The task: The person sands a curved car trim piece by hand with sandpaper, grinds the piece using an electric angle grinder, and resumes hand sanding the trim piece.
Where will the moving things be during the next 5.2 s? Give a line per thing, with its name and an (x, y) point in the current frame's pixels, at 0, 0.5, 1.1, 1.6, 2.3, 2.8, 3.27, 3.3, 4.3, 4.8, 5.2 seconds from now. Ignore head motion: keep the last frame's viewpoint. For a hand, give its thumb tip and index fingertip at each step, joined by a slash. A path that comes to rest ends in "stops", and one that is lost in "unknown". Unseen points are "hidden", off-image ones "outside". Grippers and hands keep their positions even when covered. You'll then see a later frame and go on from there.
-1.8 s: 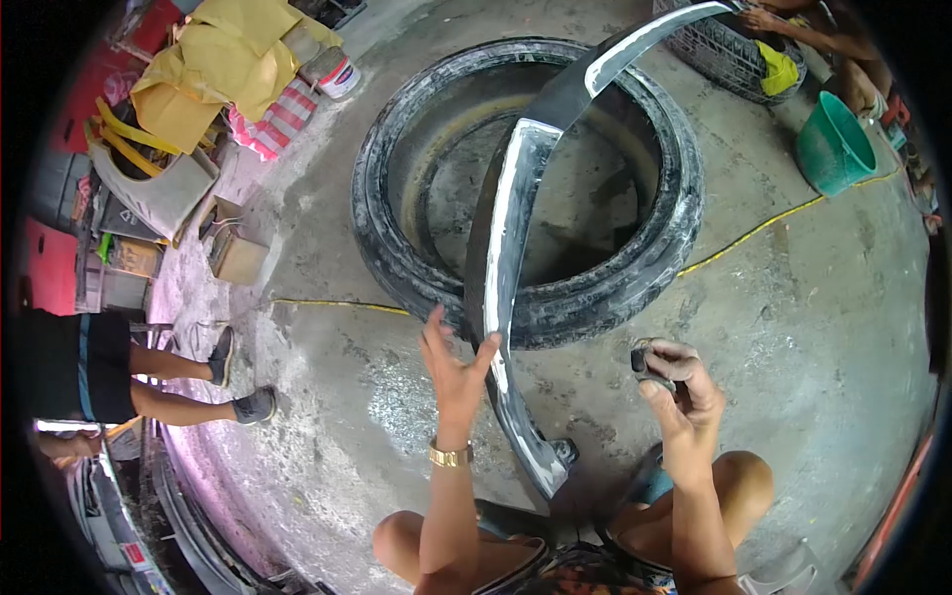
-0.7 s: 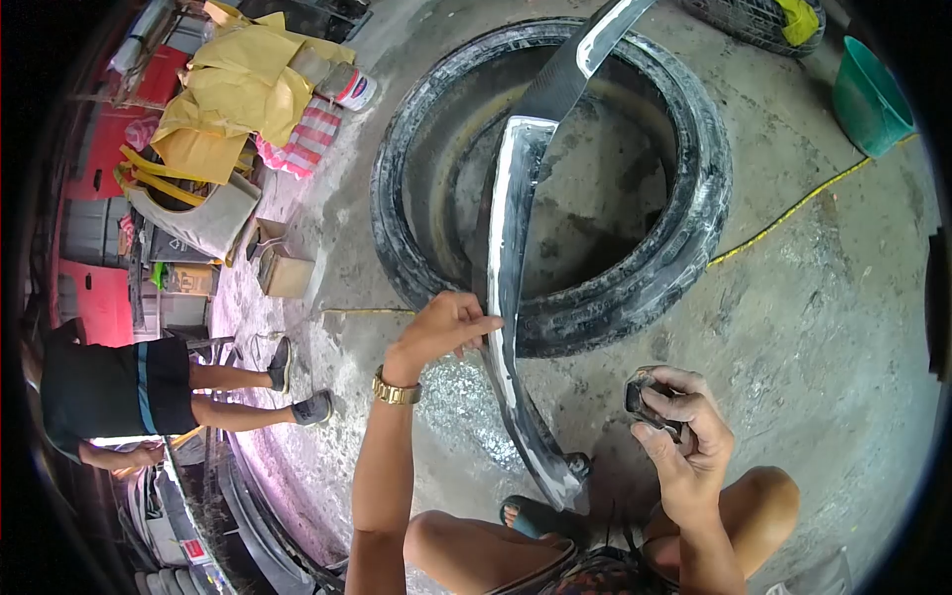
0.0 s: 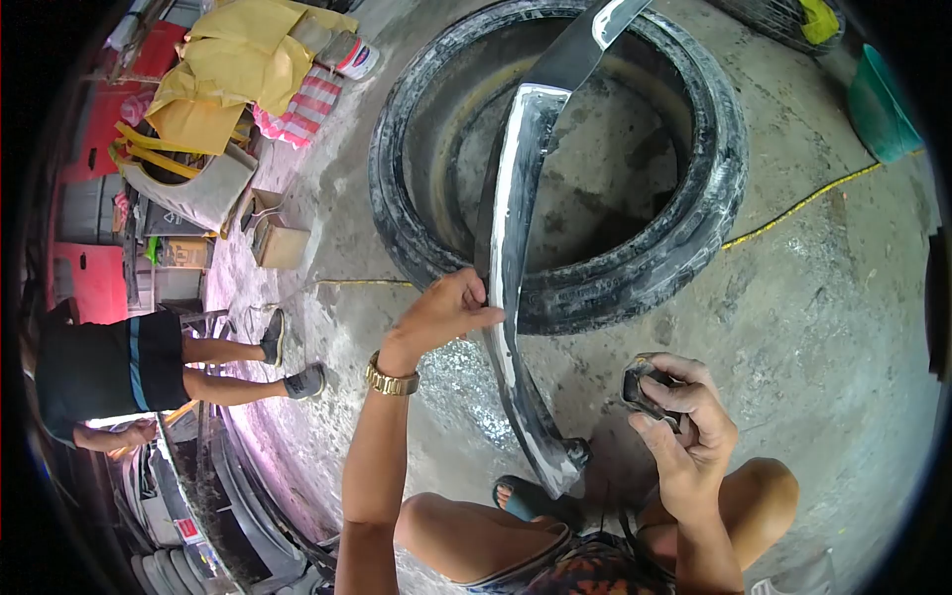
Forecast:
curved black car trim piece with white filler: (533, 113) (513, 125) (490, 138) (484, 150) (487, 150) (495, 238) (497, 185) (497, 195) (496, 218) (493, 206) (479, 156)
folded dark gray sandpaper: (646, 390) (610, 395) (575, 398) (518, 387) (519, 387) hidden hidden hidden hidden hidden hidden
left hand: (499, 313)/(479, 303) (506, 363)/(479, 317) (495, 336)/(479, 336) (486, 354)/(517, 353) (490, 350)/(526, 337) (492, 346)/(528, 335) (492, 346)/(532, 335) (491, 345)/(530, 334) (489, 345)/(525, 333) (489, 346)/(525, 332) (483, 343)/(516, 331)
right hand: (633, 415)/(642, 393) (592, 414)/(605, 395) (567, 409)/(570, 389) (525, 393)/(507, 377) (527, 396)/(506, 389) (510, 385)/(496, 373) (524, 394)/(502, 385) (522, 392)/(500, 383) (525, 392)/(501, 383) (522, 380)/(497, 367) (511, 389)/(495, 376)

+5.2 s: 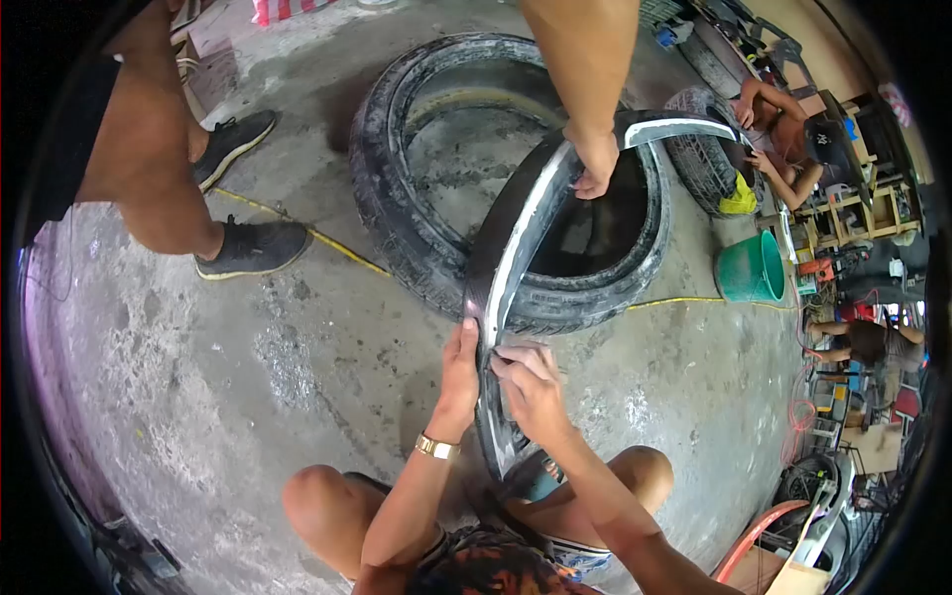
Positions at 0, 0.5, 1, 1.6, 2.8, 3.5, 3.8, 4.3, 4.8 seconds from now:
curved black car trim piece with white filler: (558, 164) (550, 172) (530, 198) (563, 161) (564, 159) (572, 159) (571, 160) (585, 165) (577, 164)
folded dark gray sandpaper: hidden hidden (519, 335) hidden hidden (675, 364) (681, 362) (662, 350) (667, 354)
left hand: (463, 313)/(484, 312) (465, 316)/(485, 316) (468, 319)/(486, 318) (467, 322)/(489, 323) (458, 323)/(483, 334) (480, 347)/(444, 304) (488, 337)/(448, 295) (489, 429)/(449, 382) (485, 339)/(459, 281)
right hand: (501, 362)/(493, 345) (507, 362)/(496, 345) (526, 346)/(522, 330) (507, 374)/(497, 362) (503, 337)/(498, 322) (668, 375)/(673, 362) (675, 375)/(678, 361) (657, 364)/(662, 349) (660, 369)/(665, 352)

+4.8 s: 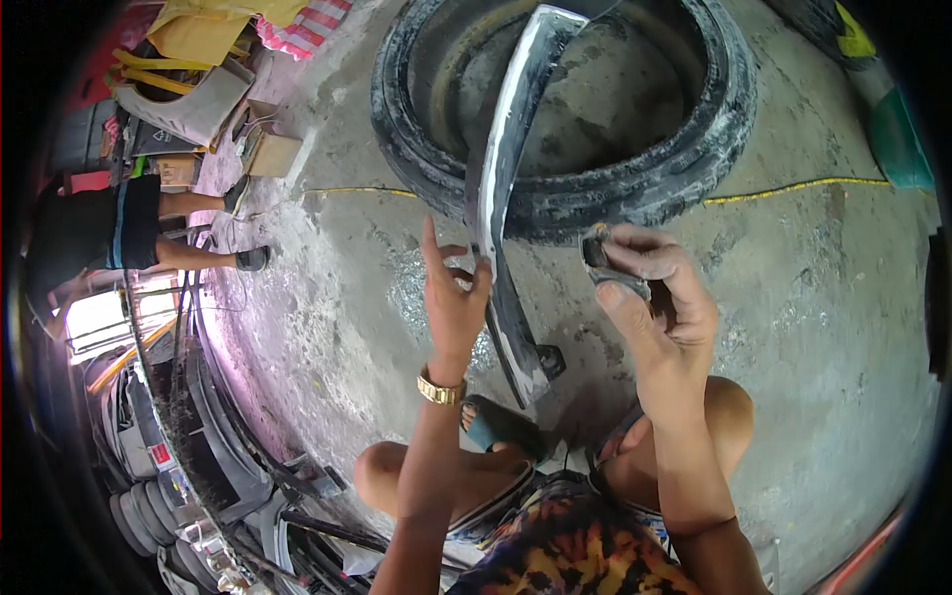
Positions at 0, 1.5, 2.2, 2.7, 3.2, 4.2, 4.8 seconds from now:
folded dark gray sandpaper: (613, 265) (567, 254) (439, 266) (428, 264) (427, 266) (459, 268) (467, 262)
flat wooden sanding stick: hidden (569, 320) (598, 228) (558, 206) (566, 204) hidden (593, 206)
left hand: (483, 262)/(426, 216) (504, 305)/(487, 263) (446, 300)/(415, 240) (438, 300)/(411, 242) (435, 296)/(413, 241) (431, 270)/(449, 240) (460, 276)/(451, 245)
right hand: (597, 291)/(607, 261) (591, 228)/(567, 223) (557, 229)/(554, 217) (549, 219)/(538, 201) (555, 207)/(548, 191) (471, 258)/(476, 255) (461, 295)/(474, 216)

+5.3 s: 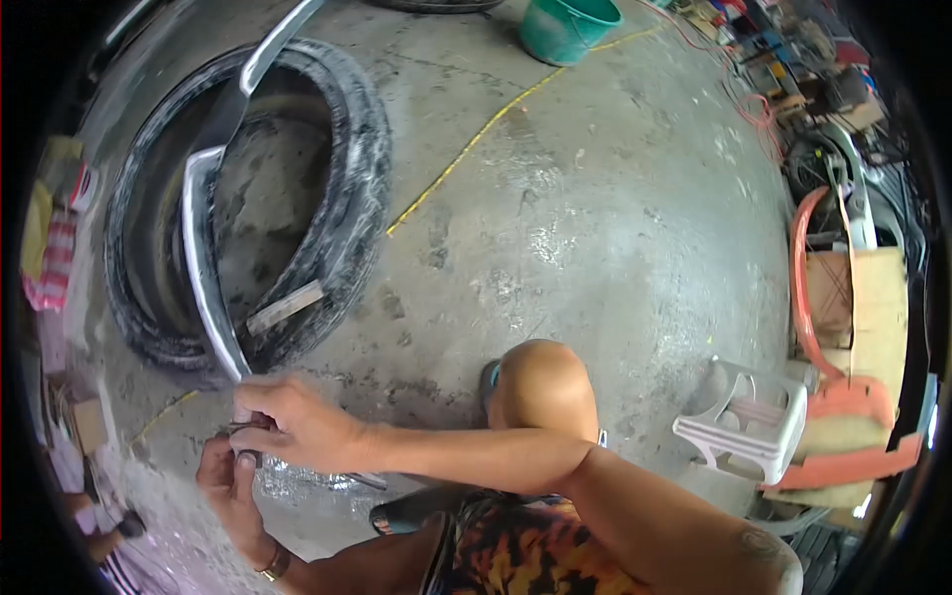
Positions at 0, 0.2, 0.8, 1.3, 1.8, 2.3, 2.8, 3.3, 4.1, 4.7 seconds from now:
curved black car trim piece with white filler: (202, 173) (202, 173) (202, 173) (225, 167) (227, 169) (224, 170) (226, 167) stops
folded dark gray sandpaper: (250, 437) (256, 425) (269, 385) (295, 409) (287, 408) (291, 423) (286, 400) (287, 397) (304, 420) (307, 426)
left hand: (257, 438)/(250, 425) (266, 421)/(254, 414) (227, 413)/(240, 411) (268, 411)/(287, 388) (271, 413)/(271, 386) (258, 412)/(257, 384) (279, 416)/(275, 388) (266, 414)/(263, 387) unknown
right hand: (253, 438)/(260, 413) (253, 417)/(254, 412) (255, 386)/(255, 383) (284, 409)/(299, 402) (276, 406)/(284, 403) (274, 416)/(279, 413) (274, 402)/(279, 395) (275, 398)/(278, 388) (290, 415)/(295, 413) (286, 420)/(291, 414)

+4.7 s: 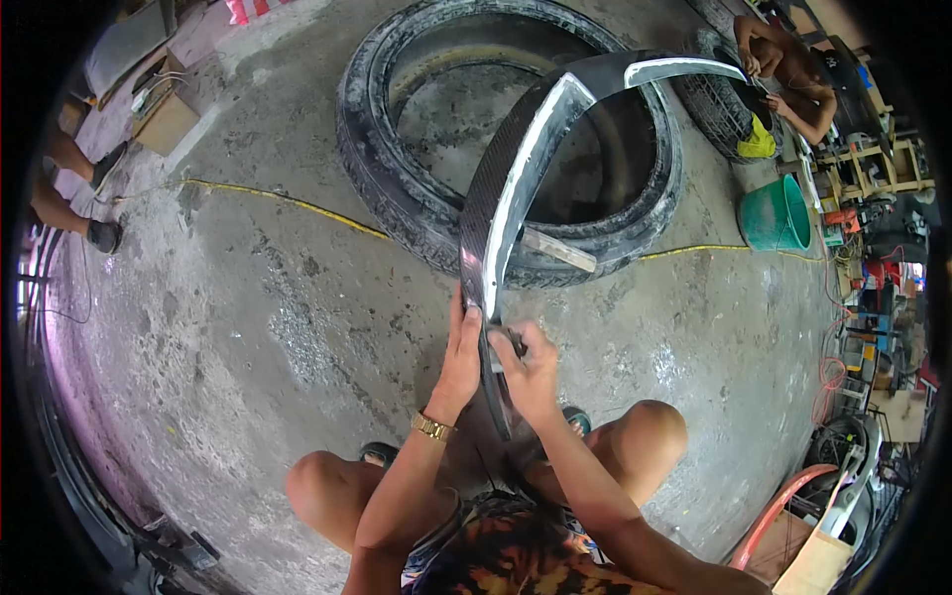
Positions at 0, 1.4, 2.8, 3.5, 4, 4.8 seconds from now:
folded dark gray sandpaper: (509, 347) (510, 334) (506, 325) (508, 339) (567, 317) (591, 368)
left hand: (466, 298)/(462, 275) (467, 302)/(459, 279) (459, 288)/(480, 298) (456, 294)/(483, 303) (469, 303)/(464, 293) (485, 325)/(506, 322)
right hand: (493, 326)/(498, 325) (500, 310)/(506, 314) (497, 321)/(502, 318) (497, 332)/(504, 329) (552, 297)/(557, 297) (584, 358)/(587, 357)

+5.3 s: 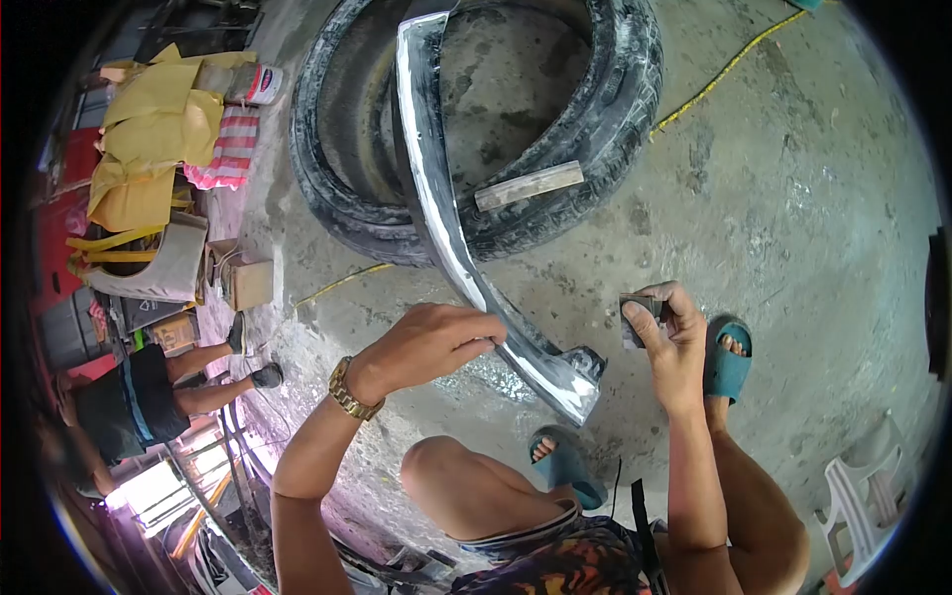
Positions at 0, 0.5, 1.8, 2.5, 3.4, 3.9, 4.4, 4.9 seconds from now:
curved black car trim piece with white filler: (419, 59) (419, 59) (390, 69) (346, 90) (346, 90) (346, 90) (346, 90) hidden
folded dark gray sandpaper: (641, 317) (644, 320) (598, 415) (569, 124) hidden hidden hidden hidden
left hand: (489, 345)/(493, 333) (498, 348)/(500, 341) (461, 304)/(486, 290) (371, 345)/(389, 325) (370, 484)/(387, 485) outside outside outside
right hand: (627, 306)/(633, 303) (632, 311)/(638, 306) (593, 412)/(544, 389) (563, 142)/(554, 123) (794, 270)/(774, 243) outside outside (203, 495)/(208, 493)

